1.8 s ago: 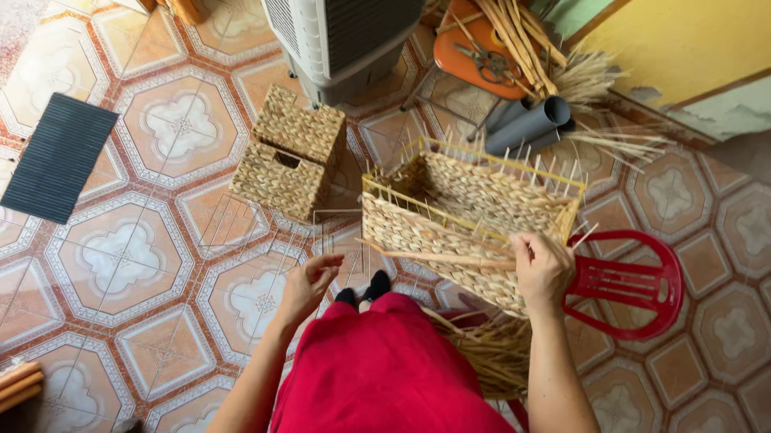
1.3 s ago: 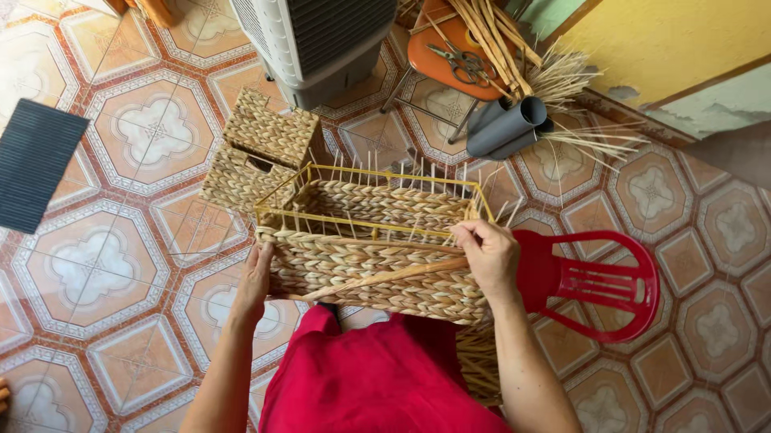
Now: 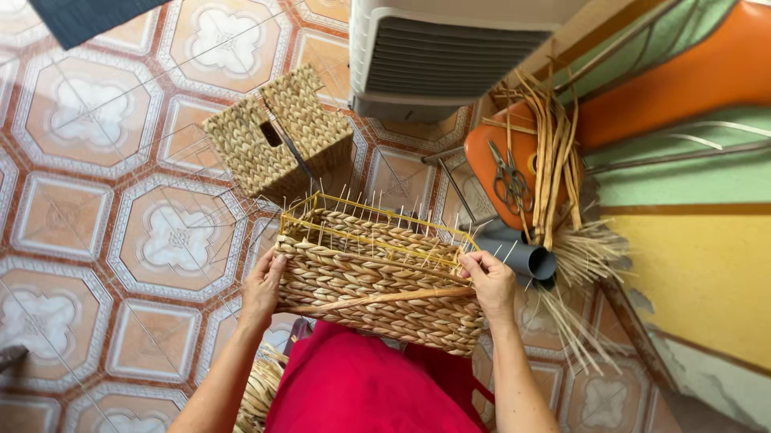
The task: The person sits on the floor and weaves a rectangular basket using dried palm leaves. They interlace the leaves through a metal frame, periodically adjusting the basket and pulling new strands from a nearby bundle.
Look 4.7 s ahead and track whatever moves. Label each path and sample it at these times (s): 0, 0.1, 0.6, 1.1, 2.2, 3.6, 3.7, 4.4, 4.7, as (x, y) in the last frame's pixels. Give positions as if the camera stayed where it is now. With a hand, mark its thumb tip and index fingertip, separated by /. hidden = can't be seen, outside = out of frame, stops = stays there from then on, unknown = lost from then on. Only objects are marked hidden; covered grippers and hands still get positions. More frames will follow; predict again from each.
rectangular woven basket with yellow metal frame: (376, 277) (376, 271) (378, 258) (372, 257) (360, 261) (345, 264) (344, 262) (341, 266) (340, 259)
left hand: (282, 256)/(281, 244) (285, 256)/(283, 245) (306, 259)/(299, 243) (303, 265)/(296, 253) (284, 284)/(284, 275) (322, 399)/(319, 398) (324, 403)/(322, 401) (460, 355)/(460, 351) (403, 296)/(403, 287)
right hand: (464, 256)/(463, 259) (462, 256)/(461, 258) (450, 246)/(449, 248) (436, 231)/(436, 234) (426, 221)/(426, 224) (393, 205)/(394, 210) (393, 205)/(394, 210) (399, 207)/(397, 212) (400, 206)/(397, 207)

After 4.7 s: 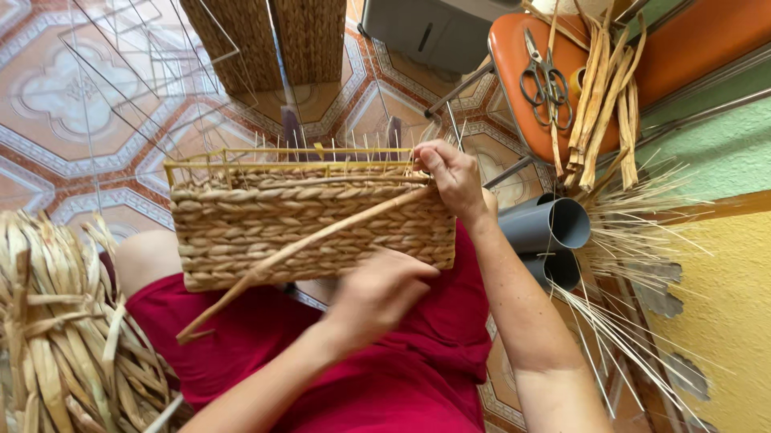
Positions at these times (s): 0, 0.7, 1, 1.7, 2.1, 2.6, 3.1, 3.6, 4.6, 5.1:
rectangular woven basket with yellow metal frame: (313, 220) (305, 228) (309, 228) (306, 232) (306, 216) (302, 209) (300, 207) (299, 211) (298, 202) (302, 218)
left hand: (413, 294)/(418, 280) (185, 264)/(173, 242) (190, 265)/(174, 245) (193, 284)/(182, 271) (336, 202)/(338, 189) (388, 193)/(399, 172) (391, 165)/(375, 163) (403, 169)/(397, 171) (342, 176)/(352, 170) (383, 173)/(379, 178)
right hand: (424, 151)/(416, 153) (431, 162)/(425, 163) (434, 155)/(429, 158) (451, 142)/(435, 145) (420, 162)/(424, 148) (423, 158)/(419, 153) (403, 160)/(401, 154) (410, 163)/(403, 160) (385, 171)/(380, 151) (401, 170)/(397, 162)

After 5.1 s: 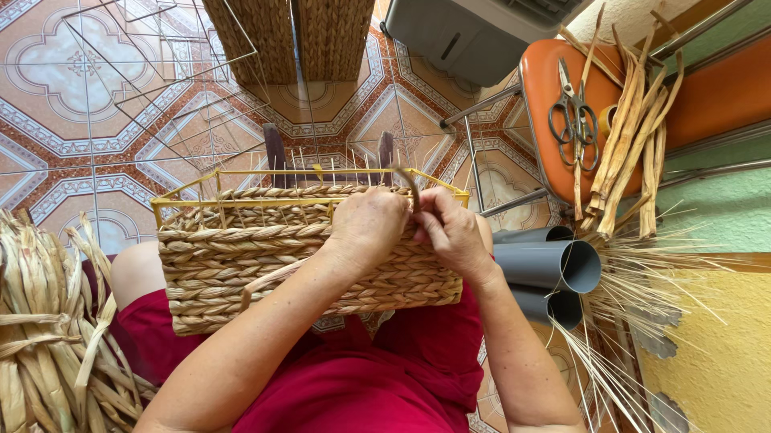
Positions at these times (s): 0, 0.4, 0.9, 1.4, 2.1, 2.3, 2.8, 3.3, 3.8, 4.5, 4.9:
rectangular woven basket with yellow metal frame: (308, 253) (312, 250) (319, 252) (333, 249) (333, 250) (326, 256) (302, 265) (306, 254) (305, 258) (310, 260) (309, 262)
long dried palm leaf strand: hidden hidden hidden outside outside outside (222, 274) (233, 264) (220, 256) (193, 304) (213, 298)
left hand: (401, 212)/(395, 215) (402, 221)/(401, 214) (321, 240)/(330, 238) outside outside (27, 206)/(16, 189) (394, 236)/(397, 218) (400, 230)/(396, 223) (386, 233)/(390, 221) (365, 223)/(365, 217) (371, 228)/(372, 228)
right hand: (421, 212)/(418, 204) (411, 210)/(405, 205) (408, 205)/(412, 204) (461, 226)/(459, 223) (466, 239)/(463, 235) (467, 235)/(464, 224) (409, 219)/(413, 212) (415, 239)/(423, 236) (410, 212)/(408, 208) (392, 223)/(389, 209) (394, 221)/(391, 215)

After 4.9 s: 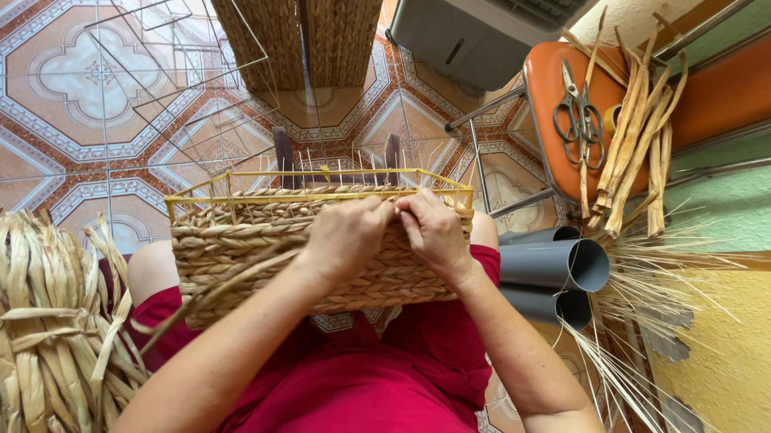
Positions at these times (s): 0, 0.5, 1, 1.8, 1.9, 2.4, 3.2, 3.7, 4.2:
long dried palm leaf strand: (229, 283) (226, 222) (236, 295) (194, 316) (167, 263) (224, 119) (204, 276) (135, 325) (199, 326)
left hand: (380, 216)/(381, 216) (394, 207)/(387, 211) (369, 222)/(367, 201) (355, 232)/(357, 220) (341, 220)/(347, 211) (379, 204)/(380, 201) (355, 256)/(345, 211) (313, 198)/(318, 193) (359, 210)/(351, 213)
right hand: (402, 209)/(399, 203) (409, 203)/(406, 198) (401, 204)/(387, 199) (383, 225)/(380, 196) (376, 222)/(374, 201) (391, 202)/(387, 187) (380, 204)/(379, 200) (359, 214)/(356, 196) (377, 197)/(373, 194)

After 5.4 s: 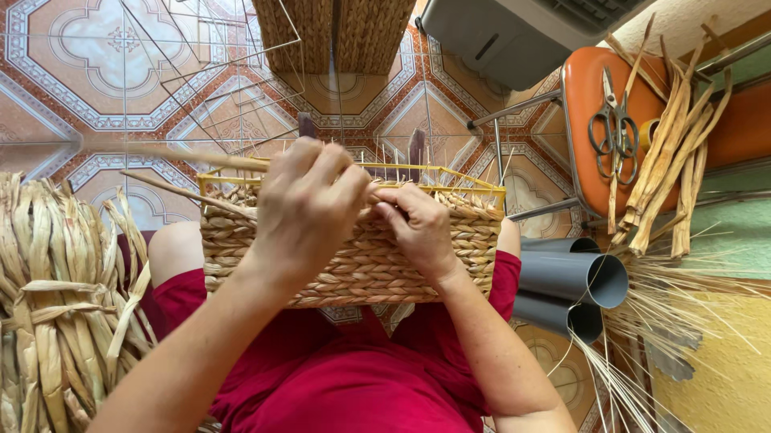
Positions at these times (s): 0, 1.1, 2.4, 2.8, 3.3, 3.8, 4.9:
long dried palm leaf strand: (205, 158) (431, 120) (452, 205) (408, 272) (447, 317) (458, 323) (306, 230)
left hand: (367, 200)/(351, 193) (358, 202)/(364, 198) (333, 199)/(337, 202) (355, 225)/(342, 234) (351, 234)/(339, 236) (353, 235)/(340, 238) (278, 207)/(287, 211)
right hand: (379, 204)/(376, 192) (379, 223)/(367, 210) (390, 201)/(395, 198) (412, 206)/(402, 189) (358, 212)/(353, 193) (370, 189)/(366, 183) (492, 215)/(504, 202)

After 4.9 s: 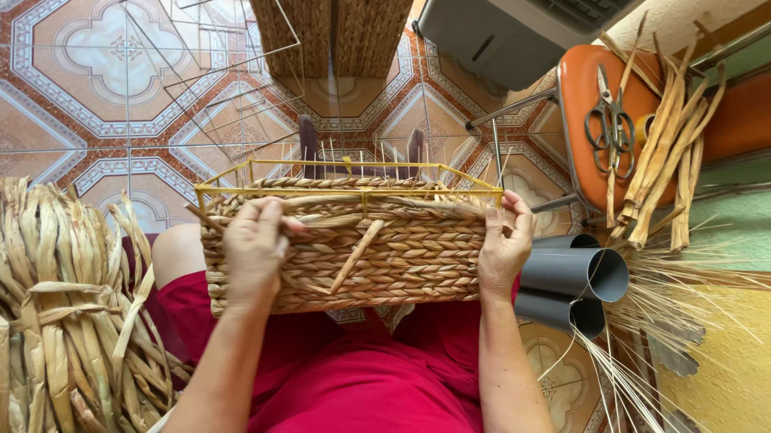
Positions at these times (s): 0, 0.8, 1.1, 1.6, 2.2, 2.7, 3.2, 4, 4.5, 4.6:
rectangular woven basket with yellow metal frame: (349, 243) (354, 247) (369, 256) (359, 250) (360, 243) stops
long dried palm leaf strand: (307, 224) (176, 270) (196, 304) (187, 288) (160, 270) (212, 297) (159, 324) (222, 327) (233, 350) (219, 379)
left hand: (279, 201)/(288, 204) (183, 258)/(189, 231) (262, 295)/(221, 261) (246, 298)/(211, 274) (346, 233)/(340, 212) (356, 260)/(361, 210) (320, 220)/(307, 217) (348, 226)/(339, 229) (356, 224)/(350, 223) (360, 228)/(356, 223)
right hand: (492, 209)/(503, 196) (500, 214)/(496, 210) (517, 226)/(512, 221) (417, 234)/(412, 210) (392, 214)/(390, 205) (388, 214)/(384, 195) (358, 224)/(357, 211) (366, 217)/(362, 203) (379, 214)/(373, 204) (379, 210)/(374, 202)

